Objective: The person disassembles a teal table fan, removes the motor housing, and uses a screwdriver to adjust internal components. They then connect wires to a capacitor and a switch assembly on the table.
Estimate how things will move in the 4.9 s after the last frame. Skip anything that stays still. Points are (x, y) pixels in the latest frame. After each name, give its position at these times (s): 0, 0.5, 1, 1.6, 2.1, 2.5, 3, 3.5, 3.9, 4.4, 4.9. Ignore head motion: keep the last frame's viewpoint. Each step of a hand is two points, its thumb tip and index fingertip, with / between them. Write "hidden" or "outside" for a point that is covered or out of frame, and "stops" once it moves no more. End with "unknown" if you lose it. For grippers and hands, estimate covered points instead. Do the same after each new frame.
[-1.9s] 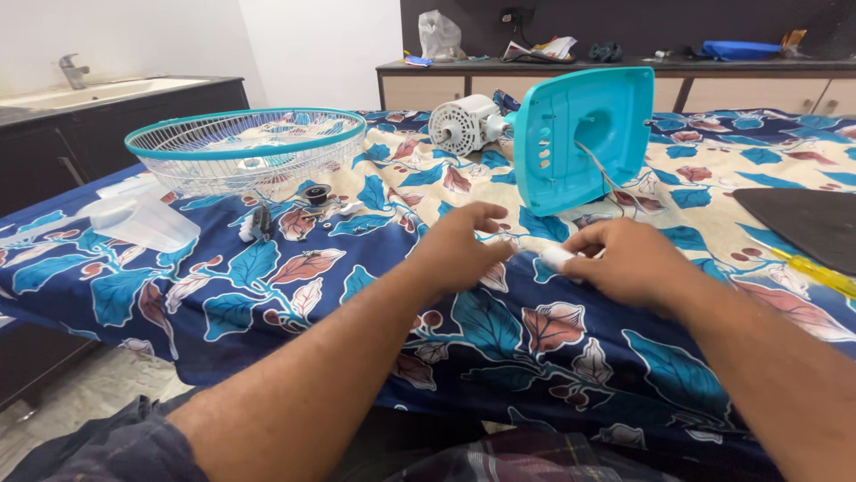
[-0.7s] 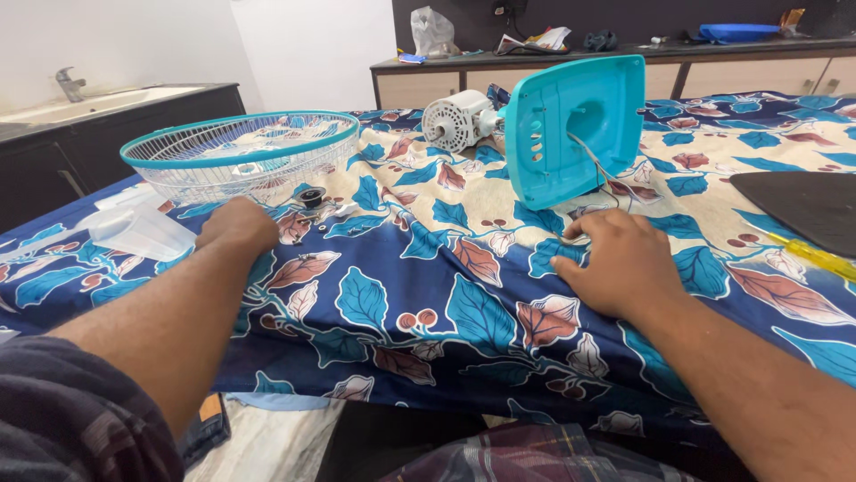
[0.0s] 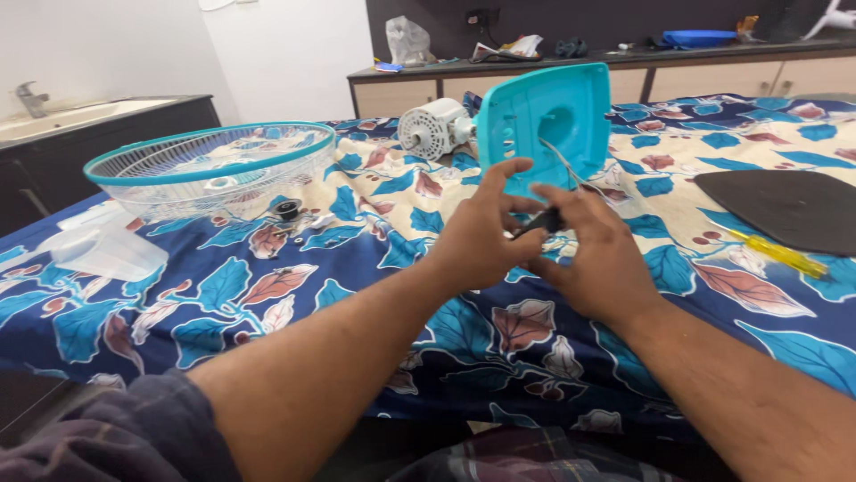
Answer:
push-button switch assembly: (542, 222) (750, 196) (748, 192) (743, 191) (735, 194) (697, 186) (567, 209) (547, 217) (541, 225) (548, 207) (537, 187)
white cylindrical capacitor: hidden (607, 249) (609, 250) (585, 207) (386, 166) (378, 178) (368, 192) stops
bundle of fan wires: (572, 174) (572, 174) (572, 174) (572, 174) (572, 174) (572, 174) (572, 174) (572, 174) (572, 174) (579, 174) (562, 158)
left hand: (538, 240)/(522, 166) (574, 248)/(576, 215) (554, 242)/(550, 232) (557, 212)/(553, 216) (394, 182)/(403, 184) (413, 195)/(400, 201) (561, 222)/(535, 195) (564, 241)/(532, 196) (552, 248)/(528, 199) (549, 227)/(541, 195) (539, 207)/(533, 171)
right hand: (528, 263)/(544, 184) (731, 181)/(704, 192) (740, 185)/(687, 199) (735, 184)/(681, 202) (686, 188)/(677, 200) (651, 185)/(640, 206) (561, 235)/(590, 217) (570, 216)/(558, 235) (616, 194)/(612, 197) (582, 201)/(584, 211) (574, 173)/(569, 177)

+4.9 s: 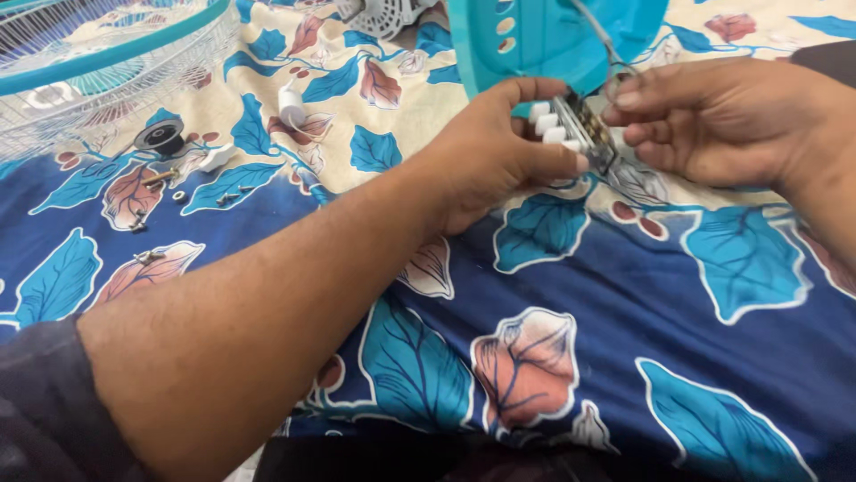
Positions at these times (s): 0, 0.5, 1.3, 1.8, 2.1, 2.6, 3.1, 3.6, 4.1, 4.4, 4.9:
push-button switch assembly: (575, 130) (567, 143) (631, 269) (618, 424) (656, 463) stops
bundle of fan wires: (618, 67) (617, 72) (641, 94) (646, 121) (659, 133) (646, 130) (649, 127) (650, 126) (650, 134) (650, 131) (658, 120)
left hand: (577, 165)/(564, 91) (605, 189)/(563, 110) (608, 216)/(591, 125) (581, 227)/(530, 146) (603, 204)/(571, 167) (603, 199)/(594, 186) (592, 184)/(577, 178) (567, 141)/(559, 172) (603, 187)/(588, 178) (592, 169)/(576, 176) (589, 164)/(523, 173)
right hand: (631, 91)/(620, 98) (620, 100)/(609, 104) (629, 122)/(623, 131) (641, 146)/(635, 149) (635, 151)/(632, 163) (621, 158)/(614, 169) (611, 166)/(607, 170) (611, 167)/(601, 175) (617, 151)/(615, 179) (606, 160)/(611, 185) (634, 137)/(633, 157)

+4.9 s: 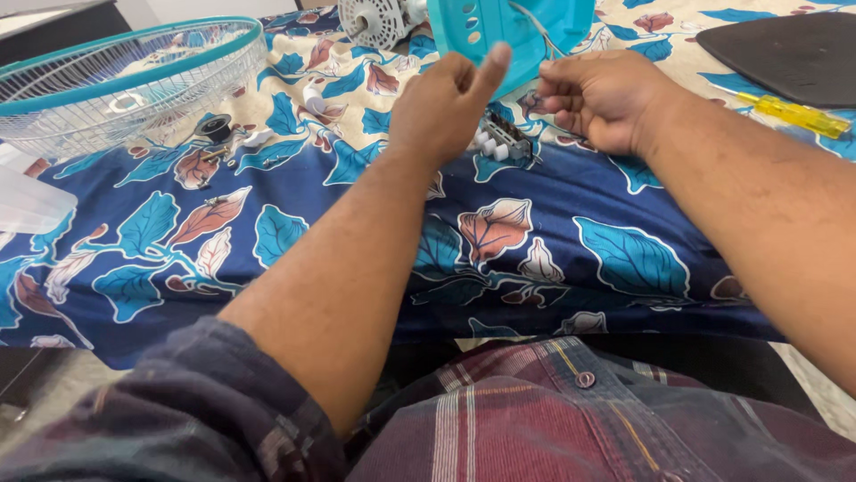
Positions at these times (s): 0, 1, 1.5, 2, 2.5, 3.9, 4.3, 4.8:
push-button switch assembly: (503, 138) (513, 105) (518, 107) (521, 111) (521, 108) (529, 107) stops
left hand: (504, 66)/(473, 97) (530, 133)/(501, 72) (534, 139)/(514, 64) (535, 148)/(522, 73) (540, 139)/(513, 73) (540, 142)/(505, 83) stops
right hand: (545, 68)/(547, 82) (543, 93)/(550, 71) (530, 84)/(529, 99) (539, 88)/(535, 99) (552, 84)/(537, 82) (539, 91)/(540, 88) stops

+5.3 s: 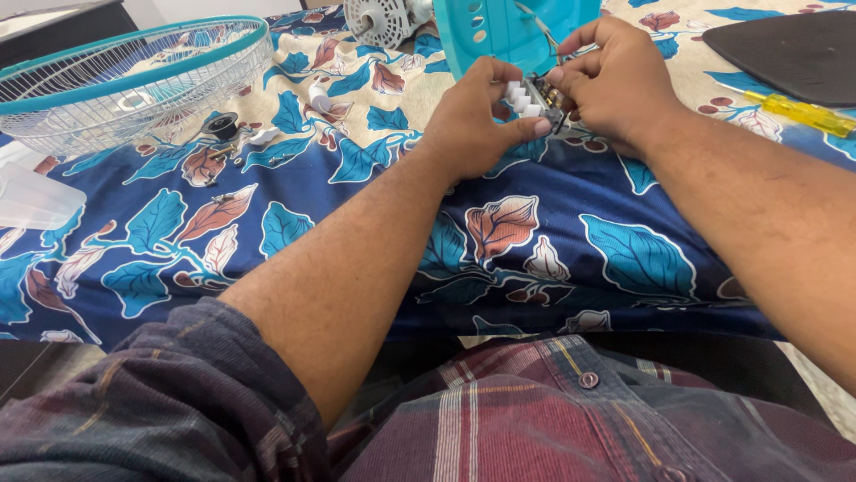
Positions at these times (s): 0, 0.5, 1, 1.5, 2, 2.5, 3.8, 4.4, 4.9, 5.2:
push-button switch assembly: (536, 103) (536, 106) (531, 111) (541, 109) (537, 104) (535, 110) (522, 119) (520, 118) (520, 109) (533, 87)
bundle of fan wires: (552, 42) (549, 39) (549, 39) (551, 41) (554, 46) (558, 46) (559, 46) (555, 52) (551, 41) (567, 26)
left hand: (544, 131)/(511, 75) (545, 140)/(514, 77) (547, 148)/(521, 81) (550, 152)/(529, 79) (546, 148)/(522, 76) (545, 145)/(517, 78) (535, 142)/(501, 102) (536, 143)/(500, 103) (536, 132)/(499, 93) (538, 108)/(519, 61)
right hand: (554, 78)/(564, 52) (550, 85)/(546, 79) (548, 99)/(540, 82) (557, 80)/(559, 48) (578, 56)/(574, 47) (574, 66)/(597, 47) (594, 57)/(578, 71) (566, 77)/(562, 88) (552, 65)/(552, 74) (562, 46)/(559, 59)

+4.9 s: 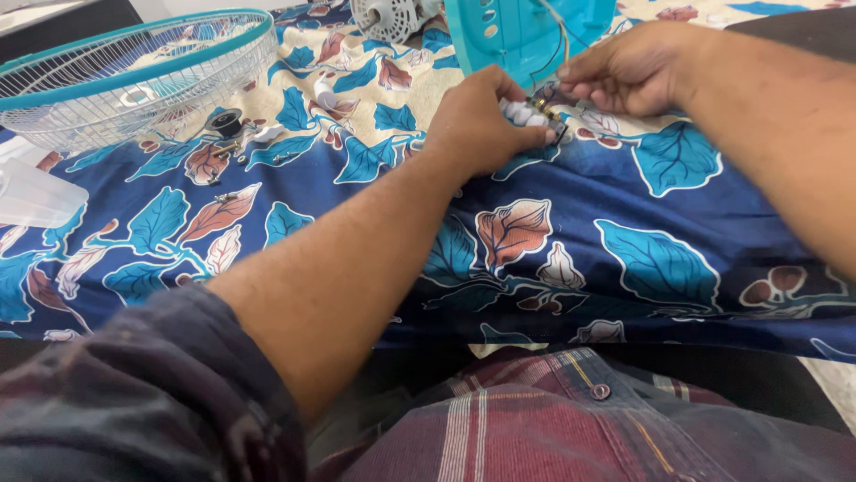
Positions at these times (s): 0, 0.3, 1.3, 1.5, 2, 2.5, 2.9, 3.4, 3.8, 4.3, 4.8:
push-button switch assembly: (535, 116) (549, 94) (551, 105) (551, 105) (551, 105) (551, 105) (551, 105) (547, 90) (545, 102) (559, 115) (559, 115)
bundle of fan wires: (566, 44) (583, 28) (561, 34) (557, 34) (555, 17) (556, 24) (567, 27) (563, 28) (564, 38) stops
left hand: (551, 141)/(513, 99) (553, 115)/(533, 65) (555, 58)/(544, 61) (546, 60)/(541, 63) (549, 57)/(543, 58) (552, 56)/(543, 63) (569, 61)/(528, 46) (562, 114)/(515, 97) (563, 115)/(511, 84) (555, 74)/(547, 65) (544, 66)/(533, 72)
right hand: (567, 69)/(567, 78) (578, 49)/(574, 62) (564, 46)/(567, 55) (565, 49)/(568, 57) (568, 52)/(556, 40) (560, 59)/(558, 52) (571, 69)/(574, 69) (569, 66)/(568, 68) (570, 68)/(567, 68) (563, 72)/(563, 67) (562, 76)/(558, 71)

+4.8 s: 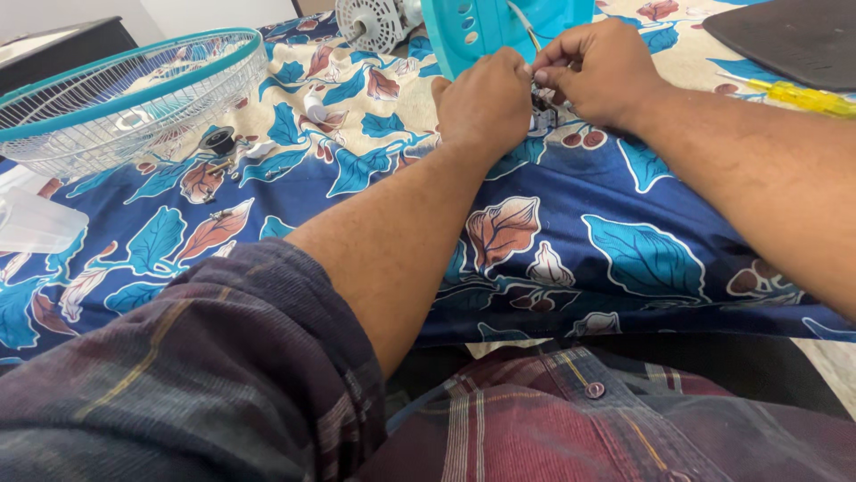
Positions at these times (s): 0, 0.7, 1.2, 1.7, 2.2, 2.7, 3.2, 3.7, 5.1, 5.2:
push-button switch assembly: (542, 116) (542, 116) (542, 116) (524, 104) (531, 98) (533, 97) (533, 99) (534, 102) (534, 95) (535, 95)
left hand: (523, 68)/(514, 74) (533, 69)/(522, 74) (515, 57)/(507, 78) (544, 124)/(489, 115) (541, 113)/(507, 94) (545, 112)/(507, 87) (546, 110)/(505, 85) (547, 116)/(508, 88) (546, 114)/(517, 71) (546, 116)/(517, 71)

